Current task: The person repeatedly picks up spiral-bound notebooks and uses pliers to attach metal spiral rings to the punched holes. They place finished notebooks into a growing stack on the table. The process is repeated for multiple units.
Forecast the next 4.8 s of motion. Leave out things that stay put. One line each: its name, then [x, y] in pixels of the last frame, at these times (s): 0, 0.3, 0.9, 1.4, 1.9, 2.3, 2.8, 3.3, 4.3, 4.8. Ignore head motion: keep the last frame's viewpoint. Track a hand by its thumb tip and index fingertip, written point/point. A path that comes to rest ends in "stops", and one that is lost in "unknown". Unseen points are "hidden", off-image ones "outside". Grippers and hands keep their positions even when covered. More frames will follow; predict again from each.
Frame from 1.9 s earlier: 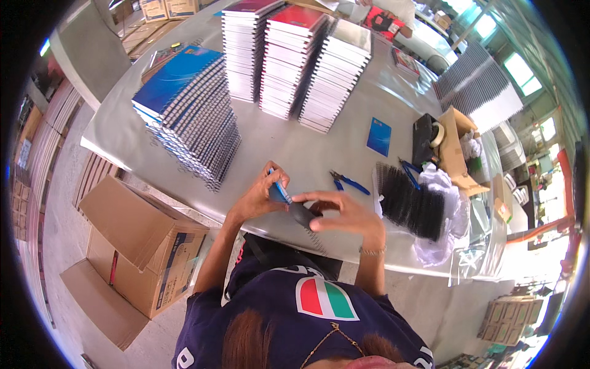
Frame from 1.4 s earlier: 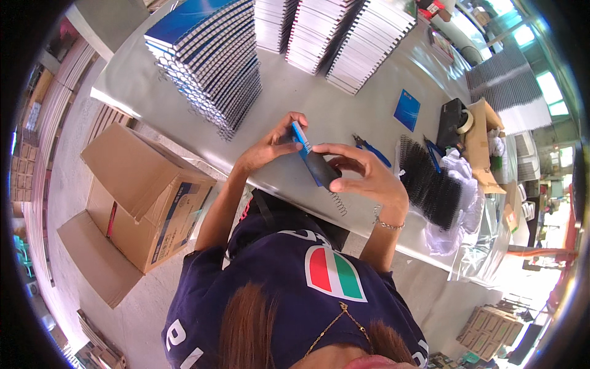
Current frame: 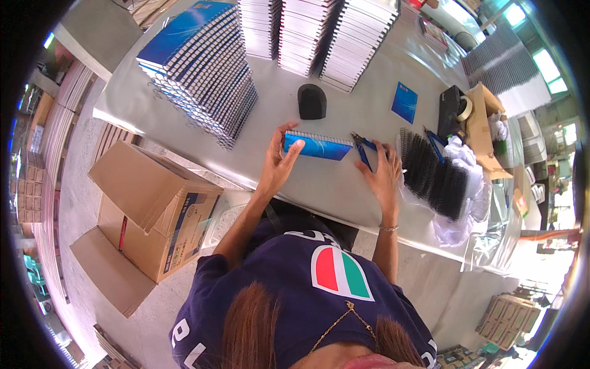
blue spiral notebook: [317, 146] [319, 147] [322, 147] [308, 144] [173, 15] [180, 28] [184, 29] [174, 29] stops
blue spiral notebook: [404, 101] [404, 101] [404, 101] [404, 101] [404, 101] [404, 101] [404, 101] [404, 101] [397, 95] [339, 145]
blue-handled pliers: [363, 148] [370, 159] [307, 167] [338, 168] [370, 155] [369, 155] [370, 154] [374, 152] stops
left hand: [301, 141]/[297, 123] [304, 141]/[306, 131] [291, 153]/[308, 136] [286, 147]/[292, 127] [134, 15]/[136, 10] [143, 32]/[147, 28] [145, 36]/[151, 32] [163, 81]/[165, 59] [369, 137]/[381, 131] [323, 137]/[340, 130]
right hand: [361, 160]/[378, 141] [352, 170]/[376, 154] [302, 187]/[316, 161] [337, 174]/[336, 160] [361, 159]/[368, 145] [362, 161]/[370, 146] [363, 161]/[370, 146] [372, 155]/[378, 142] [387, 102]/[409, 96] [424, 174]/[436, 169]

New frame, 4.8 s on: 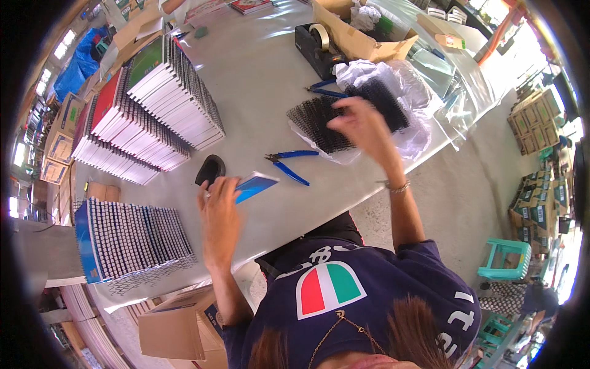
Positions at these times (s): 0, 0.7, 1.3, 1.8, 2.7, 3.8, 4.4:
blue spiral notebook: [249, 188] [231, 213] [233, 214] [234, 211] [234, 211] [230, 215] [236, 215]
black curved rubber pad: [210, 171] [210, 171] [210, 171] [210, 171] [210, 171] [240, 203] [225, 218]
black spiral coil: hidden hidden [312, 166] [273, 187] [283, 181] [277, 207] [271, 212]
left hand: [232, 197]/[237, 180] [263, 203]/[244, 204] [262, 201]/[247, 203] [263, 200]/[249, 198] [249, 206]/[222, 206] [248, 215]/[211, 207] [253, 217]/[215, 202]
right hand: [335, 130]/[341, 113] [387, 114]/[390, 114] [304, 150]/[298, 142] [271, 192]/[265, 187] [265, 192]/[266, 189] [272, 205]/[259, 191] [277, 218]/[262, 207]

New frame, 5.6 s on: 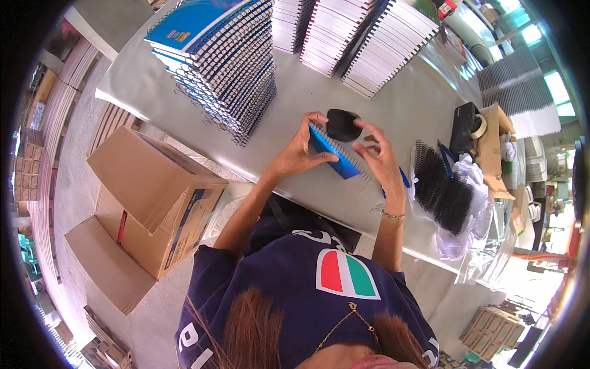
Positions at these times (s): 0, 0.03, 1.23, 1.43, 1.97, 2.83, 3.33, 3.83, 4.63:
blue spiral notebook: [334, 155] [337, 151] [341, 150] [338, 149] [296, 120] [202, 14] [203, 10] stops
black curved rubber pad: [343, 125] [347, 111] [347, 111] [347, 111] [347, 111] [347, 111] [347, 111] [391, 117] [409, 144]
blue-handled pliers: [404, 177] [404, 177] [327, 173] [332, 184] [393, 152] [397, 156] [401, 169] stops
black spiral coil: [339, 150] [342, 147] [346, 143] [343, 140] [317, 100] hidden hidden hidden hidden
left hand: [336, 160]/[323, 119] [338, 156]/[323, 119] [309, 150]/[321, 139] [307, 151]/[318, 139] [250, 122]/[262, 89] outside/[270, 1] outside [188, 123]/[170, 99] [223, 125]/[218, 110]
right hand: [355, 148]/[358, 131] [361, 145]/[367, 127] [315, 184]/[328, 158] [318, 183]/[316, 167] [380, 153]/[389, 138] [378, 156]/[388, 139] [363, 141]/[374, 123] [369, 125]/[379, 114] [282, 92]/[272, 81]

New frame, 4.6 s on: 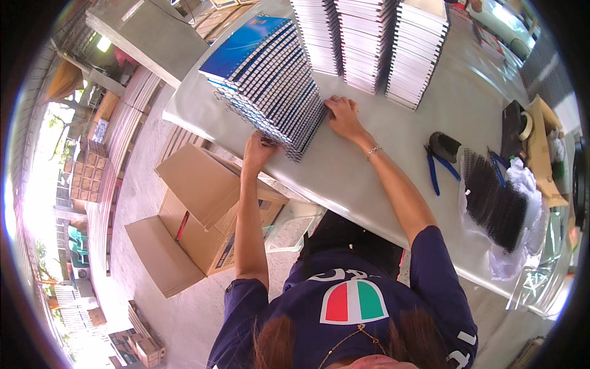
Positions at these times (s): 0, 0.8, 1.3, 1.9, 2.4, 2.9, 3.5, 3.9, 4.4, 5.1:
blue spiral notebook: [243, 44] [321, 30] [321, 52] stops
blue-handled pliers: [436, 163] [436, 163] [434, 166] [393, 222] [346, 154] [346, 124] [347, 126] [355, 149] [363, 157] [355, 153]
stack of blue spiral notebooks: [271, 88] [332, 87] [338, 121] stops
left hand: [279, 145]/[275, 132] [314, 136]/[314, 118] [310, 121]/[305, 102] [288, 81]/[275, 54] [297, 67]/[290, 48] [293, 66]/[290, 48] [291, 64]/[293, 47] [294, 70]/[288, 50] [295, 70]/[295, 69] [299, 76]/[296, 71]
right hand: [332, 113]/[322, 104] [385, 127]/[380, 114] [427, 164]/[451, 154] [387, 114]/[407, 83] [345, 91]/[364, 45] [338, 84]/[356, 38] [338, 91]/[355, 64] [345, 95]/[370, 57] [349, 101]/[371, 75] [343, 99]/[366, 66]

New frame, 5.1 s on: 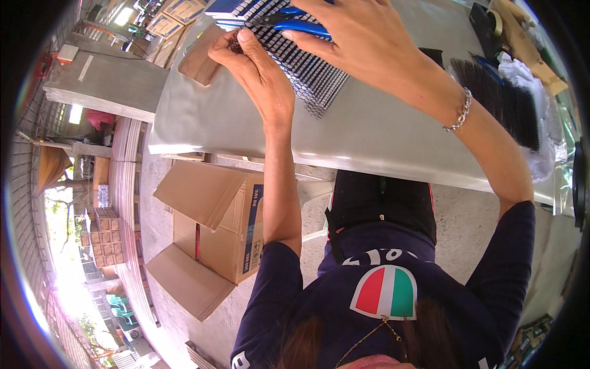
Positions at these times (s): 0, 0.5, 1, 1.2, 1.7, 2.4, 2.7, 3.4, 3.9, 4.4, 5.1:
blue-handled pliers: [293, 22] [288, 23] [299, 24] [291, 27] [304, 31] [304, 33] [300, 36] [307, 40] [304, 42] [302, 46] [303, 50]
left hand: [243, 34]/[242, 35] [241, 35]/[243, 38] [233, 39]/[234, 34] [242, 39]/[239, 35] [237, 42]/[239, 38] [243, 45]/[246, 46] [252, 47]/[253, 50] [258, 51]/[256, 47] [260, 52]/[258, 50] [254, 54]/[257, 51] [260, 58]/[262, 57]
right hand: [295, 37]/outside [294, 40]/[301, 11] [298, 39]/[306, 3] [292, 40]/[300, 5] [302, 44]/[314, 16] [303, 49]/[317, 23] [303, 49]/[311, 18] [307, 53]/[318, 21] [305, 54]/[314, 22] [305, 62]/[319, 46] [304, 69]/[318, 53]

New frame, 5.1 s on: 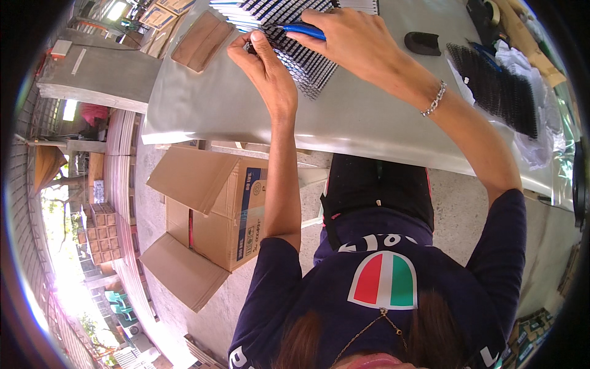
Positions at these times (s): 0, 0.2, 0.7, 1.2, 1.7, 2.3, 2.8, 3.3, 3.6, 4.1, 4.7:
blue-handled pliers: [299, 30] [312, 27] [304, 35] [308, 36] [318, 40] [327, 40] [315, 47] [318, 46] [315, 49] [325, 51] [331, 52]
left hand: [254, 37]/[256, 37] [253, 36]/[251, 34] [261, 39]/[264, 40] [269, 42]/[265, 42] [270, 46]/[262, 40] [267, 48]/[261, 43] [279, 52]/[273, 49] [286, 55]/[274, 50] [285, 56]/[277, 52] [281, 57]/[274, 53] [280, 60]/[275, 56]
right hand: [299, 47]/[313, 33] [310, 39]/[321, 10] [303, 46]/[318, 32] [305, 48]/[316, 24] [315, 52]/[325, 26] [319, 49]/[330, 26] [312, 59]/[324, 39] [319, 59]/[328, 31] [316, 61]/[325, 34] [323, 61]/[333, 35] [324, 68]/[335, 46]

